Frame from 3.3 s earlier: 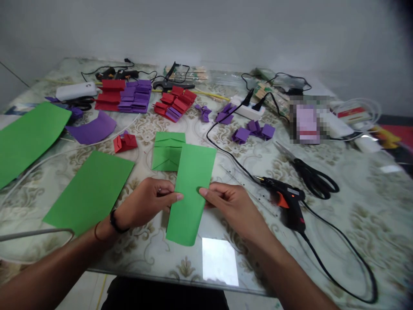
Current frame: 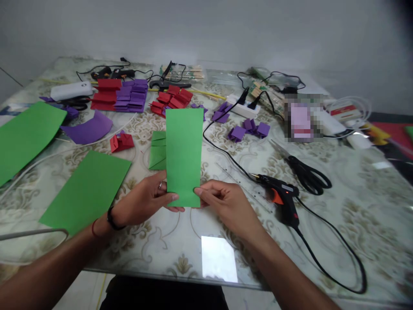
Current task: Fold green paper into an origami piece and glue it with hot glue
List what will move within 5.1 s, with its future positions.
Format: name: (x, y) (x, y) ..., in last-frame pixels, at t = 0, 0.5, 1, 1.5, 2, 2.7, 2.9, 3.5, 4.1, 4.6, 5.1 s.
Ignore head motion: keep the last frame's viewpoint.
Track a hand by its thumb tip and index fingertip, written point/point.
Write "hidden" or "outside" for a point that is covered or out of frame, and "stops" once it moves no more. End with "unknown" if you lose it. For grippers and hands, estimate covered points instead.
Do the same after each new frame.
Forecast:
green paper sheet: (183, 158) (212, 167) (208, 167) (199, 166) (200, 163) (179, 210) (180, 212) (182, 219) (177, 213) (157, 194) (174, 203)
left hand: (182, 198)/(183, 187) (177, 183)/(174, 170) (185, 199)/(182, 206) (178, 194)/(174, 203) (175, 182)/(173, 201) (180, 196)/(160, 203) (181, 201)/(161, 207) (182, 191)/(182, 184) (163, 172)/(160, 175) (145, 157)/(142, 160) (165, 179)/(163, 181)
right hand: (192, 190)/(195, 196) (189, 191)/(195, 206) (191, 185)/(197, 201) (231, 164)/(232, 176) (246, 156)/(238, 166) (211, 172)/(209, 179) (212, 172)/(209, 181) (188, 187)/(193, 197) (178, 204)/(188, 211) (215, 212)/(210, 211) (181, 195)/(183, 200)

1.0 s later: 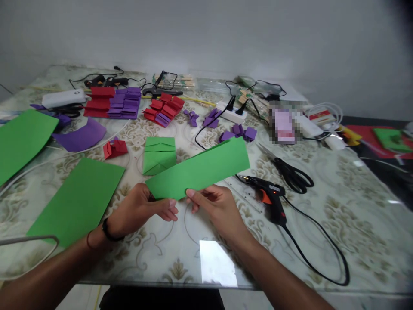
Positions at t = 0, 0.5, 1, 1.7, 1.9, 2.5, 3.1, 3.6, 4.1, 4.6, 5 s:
green paper sheet: (200, 171) (191, 170) (192, 167) (173, 214) (174, 216) (176, 223) (171, 217) (151, 199) (168, 207) (174, 219) (152, 188)
left hand: (179, 202)/(176, 210) (172, 198)/(168, 207) (168, 187)/(168, 205) (174, 200)/(154, 208) (175, 205)/(156, 212) (176, 195)/(176, 188) (157, 177)/(154, 180) (139, 163)/(136, 165) (159, 184)/(157, 185) (167, 201)/(167, 204) (133, 172)/(132, 172)
right hand: (184, 189)/(190, 204) (220, 167)/(223, 178) (233, 160)/(228, 170) (203, 176)/(201, 183) (204, 175)/(201, 184) (181, 191)/(186, 201) (172, 208)/(182, 215) (207, 214)/(204, 213) (175, 199)/(177, 204) (172, 205)/(172, 211) (224, 203)/(230, 209)

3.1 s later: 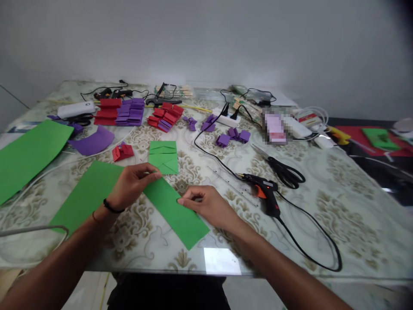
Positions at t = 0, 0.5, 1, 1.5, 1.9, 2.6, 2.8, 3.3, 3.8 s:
green paper sheet: (176, 209) (158, 194) (172, 200) (178, 211) (159, 183) (185, 174) (188, 177) (176, 194) (176, 193)
left hand: (162, 174)/(160, 177) (147, 162)/(144, 165) (165, 180)/(163, 182) (172, 195)/(172, 198) (143, 169)/(141, 170) (165, 175)/(162, 178) (173, 183)/(171, 171) (173, 192)/(173, 169) (172, 185)/(172, 175)
right hand: (176, 201)/(185, 208) (207, 205)/(204, 206) (178, 193)/(180, 198) (176, 198)/(176, 203) (221, 195)/(227, 201) (197, 173)/(197, 183) (189, 180)/(194, 192) (180, 190)/(183, 195) (188, 185)/(187, 182)

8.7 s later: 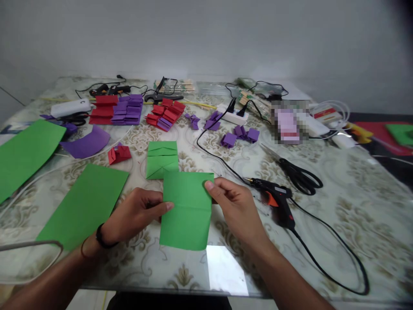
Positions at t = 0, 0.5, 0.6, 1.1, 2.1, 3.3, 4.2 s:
green paper sheet: (187, 209) (188, 212) (186, 211) (180, 200) (176, 190) (178, 189) (180, 195)
left hand: (173, 204)/(158, 220) (174, 205)/(155, 220) (173, 203)/(156, 219) (168, 197)/(156, 212) (165, 189)/(153, 203) (167, 189)/(155, 201) unknown
right hand: (205, 181)/(206, 197) (210, 178)/(207, 191) (208, 179)/(205, 191) (195, 190)/(203, 208) (186, 204)/(194, 215) (188, 194)/(196, 208) (190, 191)/(204, 207)

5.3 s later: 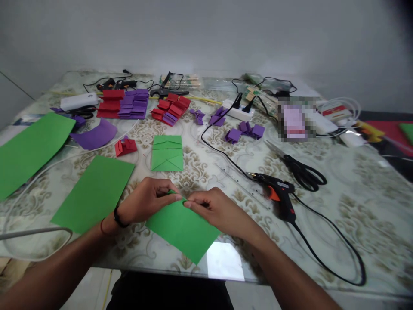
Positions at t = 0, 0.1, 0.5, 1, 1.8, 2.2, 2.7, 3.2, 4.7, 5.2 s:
green paper sheet: (184, 226) (184, 226) (181, 223) (180, 209) (178, 224) (179, 216) (197, 215) (186, 233) (192, 181) (189, 200)
left hand: (182, 198)/(178, 203) (182, 197)/(179, 203) (179, 192)/(176, 198) (173, 183)/(169, 188) (180, 200)/(179, 205) (178, 194)/(176, 198) (172, 188)/(168, 194) (187, 210)/(185, 213) (177, 183)/(169, 158) (189, 218)/(192, 176)
right hand: (182, 204)/(189, 214) (183, 203)/(184, 206) (191, 201)/(193, 205) (203, 192)/(202, 192) (196, 208)/(195, 210) (197, 198)/(196, 197) (205, 196)/(205, 200) (193, 211)/(189, 212) (198, 182)/(211, 194) (187, 201)/(204, 207)

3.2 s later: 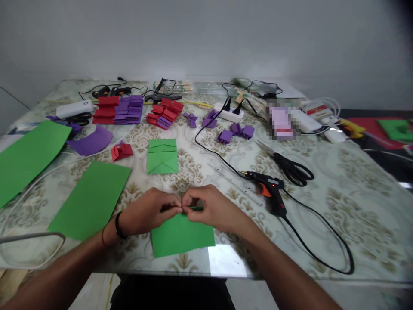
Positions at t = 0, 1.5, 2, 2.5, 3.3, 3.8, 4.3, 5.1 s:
green paper sheet: (183, 232) (186, 181) (184, 200) (179, 181) (180, 192) (180, 208) (183, 219) (180, 209)
left hand: (183, 210)/(181, 213) (172, 184)/(164, 161) (183, 217)/(186, 177) unknown
right hand: (188, 211)/(185, 212) (191, 182)/(205, 193) (180, 200)/(198, 206) (206, 177)/(208, 177) (222, 170)/(216, 179) (180, 198)/(183, 203) (179, 201)/(180, 207) (186, 194)/(184, 197)

